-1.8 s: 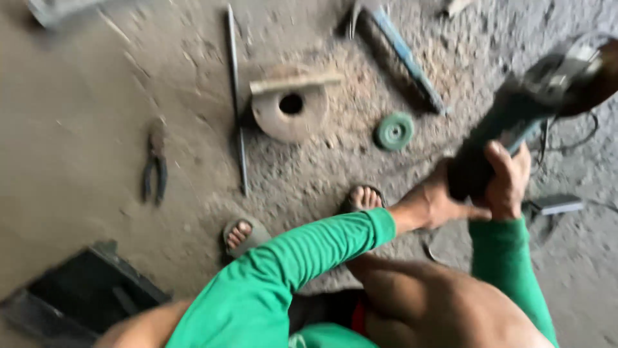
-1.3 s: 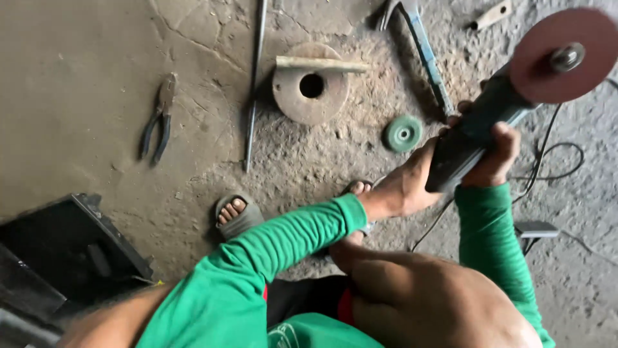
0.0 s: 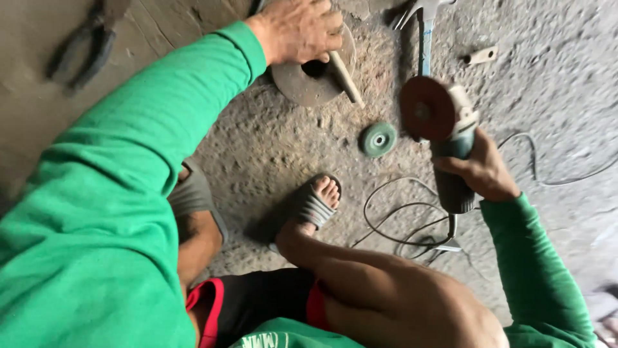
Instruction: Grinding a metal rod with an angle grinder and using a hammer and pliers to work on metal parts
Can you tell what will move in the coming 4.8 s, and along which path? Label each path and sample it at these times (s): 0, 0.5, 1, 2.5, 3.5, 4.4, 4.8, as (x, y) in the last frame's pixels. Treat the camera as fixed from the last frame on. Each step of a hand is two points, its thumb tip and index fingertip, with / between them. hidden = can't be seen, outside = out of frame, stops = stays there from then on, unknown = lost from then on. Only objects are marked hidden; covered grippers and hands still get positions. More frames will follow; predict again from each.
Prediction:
angle grinder with red disc: (451, 143) (427, 140) (419, 137) (409, 125) (463, 138) (472, 210) (473, 278)
short metal rod: (337, 63) (339, 62) (339, 61) (336, 60) (345, 67) (408, 31) (478, 104)
thick round metal disc with center hole: (314, 66) (314, 66) (314, 66) (314, 66) (316, 75) (373, 81) (419, 120)
left hand: (330, 59)/(326, 40) (336, 54)/(329, 45) (342, 55)/(333, 50) (339, 57)/(334, 42) (340, 60)/(337, 49) (394, 33)/(394, 23) (461, 102)/(458, 93)
right hand: (436, 162)/(443, 131) (413, 159)/(423, 124) (409, 159)/(420, 129) (400, 147)/(407, 113) (451, 155)/(451, 138) (464, 213)/(468, 208) (462, 280)/(466, 273)

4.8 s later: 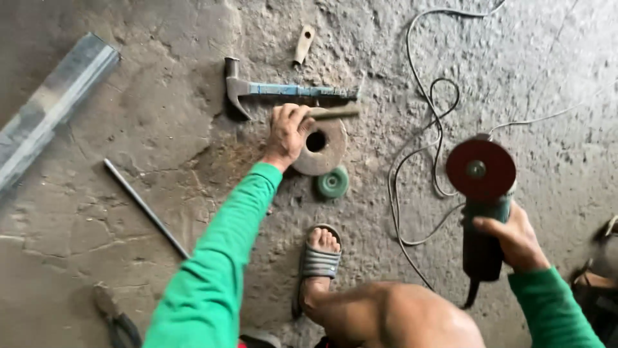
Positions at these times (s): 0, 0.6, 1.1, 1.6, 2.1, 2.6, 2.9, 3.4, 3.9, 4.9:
angle grinder with red disc: (486, 208) (439, 189) (417, 182) (407, 176) (406, 172) stops
short metal rod: (322, 114) (337, 138) (335, 138) (335, 135) stops
left hand: (313, 123)/(310, 110) (333, 134)/(329, 130) (332, 140)/(332, 131) (335, 138)/(334, 132) (336, 137)/(332, 130) (335, 136)/(331, 132) (336, 136)/(339, 128) (336, 137)/(331, 129) (337, 137)/(337, 128) (336, 133)/(330, 130)
right hand: (475, 222)/(478, 206) (436, 205)/(429, 174) (410, 197)/(409, 171) (402, 192)/(403, 171) (400, 188)/(400, 166) (399, 189)/(396, 166) (399, 189)/(398, 166) stops

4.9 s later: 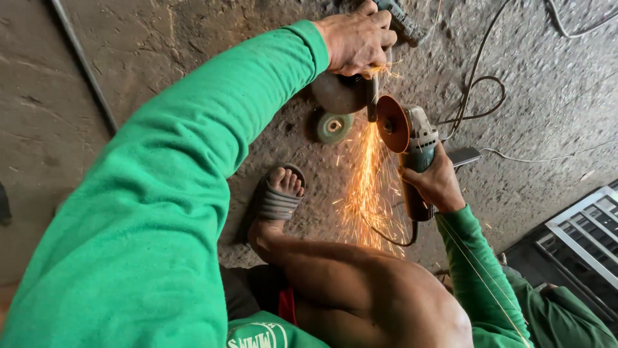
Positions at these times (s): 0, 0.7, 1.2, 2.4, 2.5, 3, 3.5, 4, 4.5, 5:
angle grinder with red disc: (417, 157) (416, 155) (416, 154) (414, 192) (413, 191) (415, 178) (417, 170) (416, 168) (424, 168) (412, 175)
short metal rod: (372, 76) (371, 76) (372, 75) (364, 87) (365, 87) (367, 82) (369, 80) (368, 79) (371, 81) (370, 74)
right hand: (402, 171)/(416, 147) (403, 169)/(414, 144) (402, 168)/(413, 143) (400, 204)/(414, 189) (401, 202)/(413, 184) (402, 190)/(412, 168) (405, 183)/(415, 159) (404, 181)/(413, 157) (410, 182)/(420, 163) (401, 188)/(412, 166)

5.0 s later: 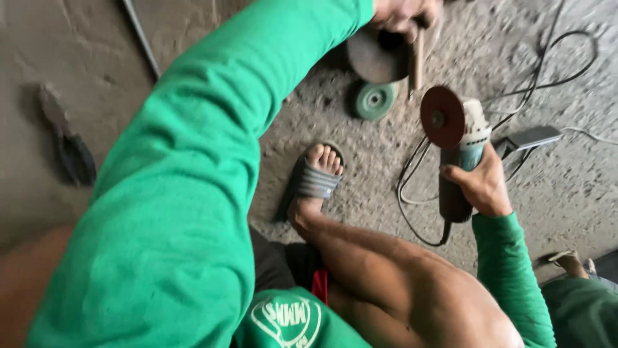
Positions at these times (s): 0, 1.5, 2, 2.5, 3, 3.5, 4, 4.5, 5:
angle grinder with red disc: (460, 155) (458, 142) (459, 138) (458, 140) (457, 136) (456, 140) (458, 136) stops
left hand: (409, 42)/(424, 32) (413, 47)/(418, 31) (412, 43)/(416, 32) (409, 32)/(425, 25) (413, 43)/(419, 28) (413, 44)/(417, 28) (414, 39)/(416, 22) (415, 46)/(428, 26) (413, 45)/(419, 30)
right hand: (445, 169)/(461, 145) (440, 154)/(455, 126) (443, 152)/(458, 126) (441, 154)/(457, 129) (439, 149)/(456, 128) (439, 154)/(455, 132) (440, 149)/(458, 126) (441, 147)/(459, 123) (437, 149)/(453, 127)

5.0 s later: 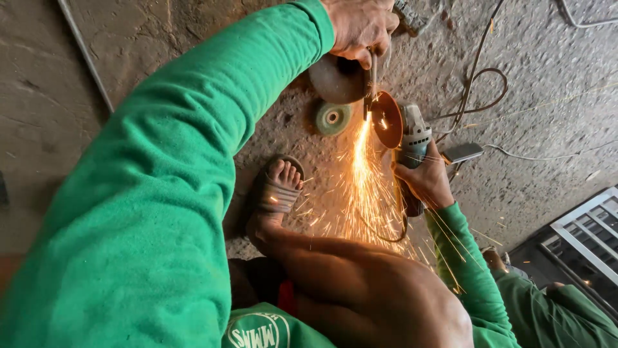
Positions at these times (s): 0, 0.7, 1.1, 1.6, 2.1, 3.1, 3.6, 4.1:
angle grinder with red disc: (412, 153) (411, 152) (410, 153) (405, 159) (406, 193) (400, 171) (402, 165) (399, 162)
short metal rod: (372, 70) (372, 68) (372, 68) (373, 68) (362, 63) (336, 89) (329, 92) (336, 95)
left hand: (371, 69)/(375, 57) (371, 70)/(372, 53) (370, 69)/(376, 51) (370, 69)/(375, 51) (359, 68)/(356, 51) (323, 102)/(302, 85) (323, 105)/(303, 90) (326, 102)/(305, 102)
right hand: (393, 165)/(406, 145) (394, 165)/(409, 146) (394, 165)/(405, 144) (392, 170)/(406, 152) (394, 201)/(407, 189) (381, 174)/(399, 162) (385, 173)/(403, 159) (382, 171)/(399, 154)

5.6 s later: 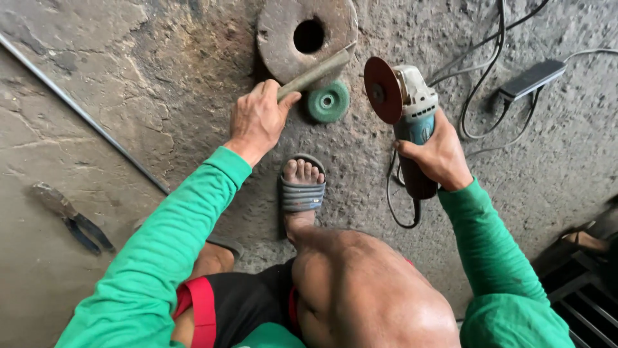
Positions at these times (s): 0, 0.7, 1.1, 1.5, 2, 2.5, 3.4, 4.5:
angle grinder with red disc: (413, 128) (403, 120) (402, 115) (400, 109) (401, 129) (397, 114) (406, 138) (396, 132)
left hand: (298, 96)/(275, 96) (299, 97)/(273, 96) (301, 96)/(275, 95) (301, 97)/(276, 93) (300, 96)/(275, 93) (300, 96)/(276, 94) (298, 98)/(294, 106) (298, 95)/(283, 111)
right hand: (393, 145)/(416, 122) (380, 138)/(403, 113) (379, 135)/(401, 110) (380, 128)/(399, 105) (380, 146)/(401, 123) (376, 135)/(399, 108) (384, 158)/(404, 133) (381, 149)/(391, 121)

